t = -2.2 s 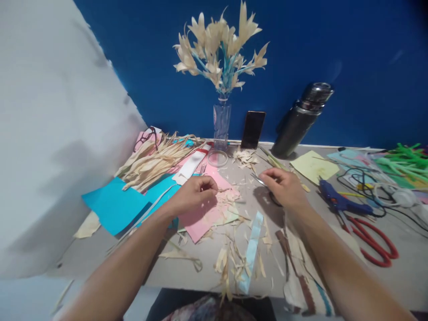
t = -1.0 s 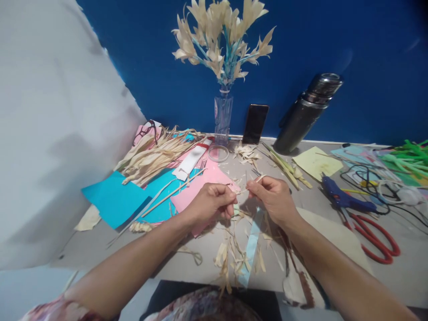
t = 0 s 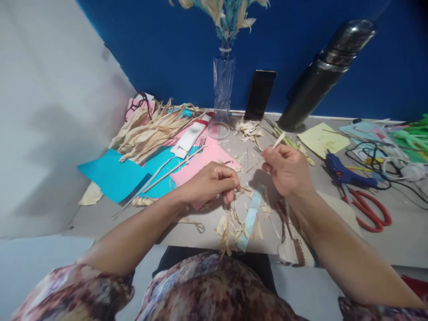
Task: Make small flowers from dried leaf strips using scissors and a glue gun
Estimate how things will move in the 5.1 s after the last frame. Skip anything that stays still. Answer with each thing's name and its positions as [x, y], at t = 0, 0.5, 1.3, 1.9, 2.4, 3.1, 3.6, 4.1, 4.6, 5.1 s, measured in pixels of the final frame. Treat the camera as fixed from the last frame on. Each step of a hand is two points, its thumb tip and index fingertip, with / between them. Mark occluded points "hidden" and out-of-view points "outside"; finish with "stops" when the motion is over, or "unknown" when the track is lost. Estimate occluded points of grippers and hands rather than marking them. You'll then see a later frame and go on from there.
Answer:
thin dried leaf strip: [275, 145] [252, 163] [246, 178] [241, 173] [241, 174] [223, 165] [237, 164] [242, 170] [245, 183] [247, 183]
left hand: [243, 182]/[238, 193] [250, 181]/[247, 189] [248, 188]/[247, 196] [246, 180]/[244, 189] [249, 181]/[248, 183] [225, 154]/[225, 160] [237, 163]/[237, 156] [244, 179]/[244, 184] [248, 184]/[248, 196] [247, 188]/[247, 200]
right hand: [263, 147]/[271, 162] [243, 167]/[248, 175] [252, 159]/[244, 169] [256, 150]/[244, 158] [244, 162]/[249, 171] [286, 215]/[286, 215] [235, 170]/[234, 179] [240, 167]/[241, 171] [243, 170]/[257, 180] [256, 170]/[246, 177]

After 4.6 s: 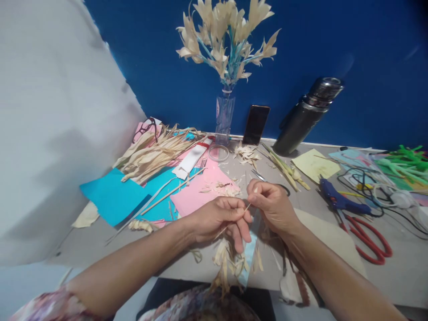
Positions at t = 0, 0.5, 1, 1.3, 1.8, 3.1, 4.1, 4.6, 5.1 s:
right hand: [244, 196]/[257, 206] [256, 197]/[246, 203] [250, 201]/[254, 208] [251, 196]/[244, 201] [255, 201]/[250, 204] [252, 200]/[253, 203] [241, 202]/[242, 198] [242, 200]/[257, 208] [246, 195]/[243, 199]

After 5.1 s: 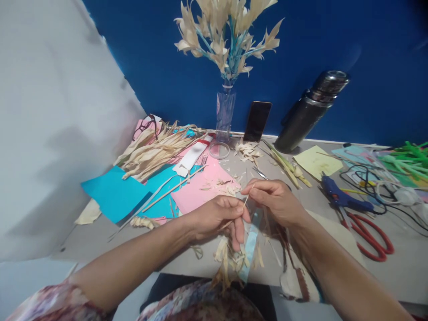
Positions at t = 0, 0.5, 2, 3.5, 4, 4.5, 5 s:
thin dried leaf strip: [244, 203] [243, 197] [242, 196] [237, 194] [239, 198] [239, 195] [236, 194]
left hand: [248, 207]/[248, 222] [241, 206]/[245, 215] [243, 201]/[245, 206] [240, 194]/[236, 199] [243, 200]/[237, 201] [238, 197]/[239, 205] [231, 189]/[229, 199]
right hand: [248, 193]/[243, 197] [246, 186]/[243, 192] [238, 192]/[240, 200] [238, 194]/[242, 204] [238, 194]/[244, 205] [238, 195]/[243, 206] [241, 198]/[243, 206]

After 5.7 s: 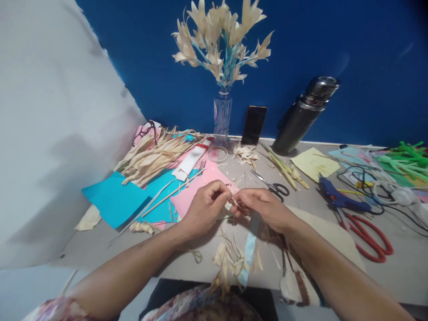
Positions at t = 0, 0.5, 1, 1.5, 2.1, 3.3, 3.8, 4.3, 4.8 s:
thin dried leaf strip: [234, 201] [235, 197] [235, 199] [234, 198] [235, 201] [235, 201] [236, 212] [236, 210] [239, 204]
left hand: [229, 193]/[228, 202] [230, 192]/[227, 201] [231, 199]/[230, 208] [227, 195]/[225, 204] [218, 185]/[223, 179] [238, 200]/[232, 203] [244, 211]/[239, 216] [242, 210]/[241, 220] [241, 208]/[239, 210]
right hand: [238, 196]/[232, 208] [234, 199]/[239, 212] [241, 212]/[238, 218] [239, 208]/[234, 213] [239, 200]/[237, 207] [237, 201]/[239, 204] [239, 201]/[241, 206] [239, 205]/[232, 205] [237, 207]/[231, 203]

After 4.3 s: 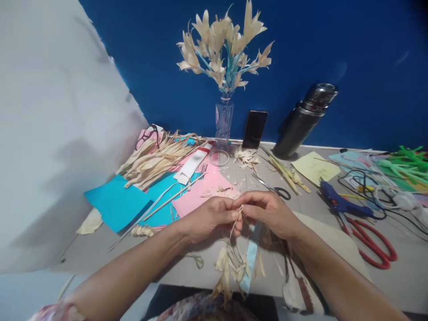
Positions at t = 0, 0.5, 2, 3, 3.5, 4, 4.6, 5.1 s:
thin dried leaf strip: [238, 214] [241, 208] [238, 211] [240, 201] [243, 206] [238, 208] [240, 204] [262, 183]
left hand: [245, 214]/[244, 224] [244, 212]/[241, 215] [241, 200]/[236, 205] [244, 208]/[240, 215] [248, 214]/[244, 213] [246, 207]/[243, 221] [243, 211]/[241, 217] [249, 194]/[252, 196]
right hand: [241, 209]/[234, 209] [240, 211]/[233, 207] [239, 212]/[238, 216] [244, 194]/[238, 197] [240, 200]/[251, 209] [236, 201]/[242, 207] [237, 197]/[247, 208] [263, 175]/[267, 187]

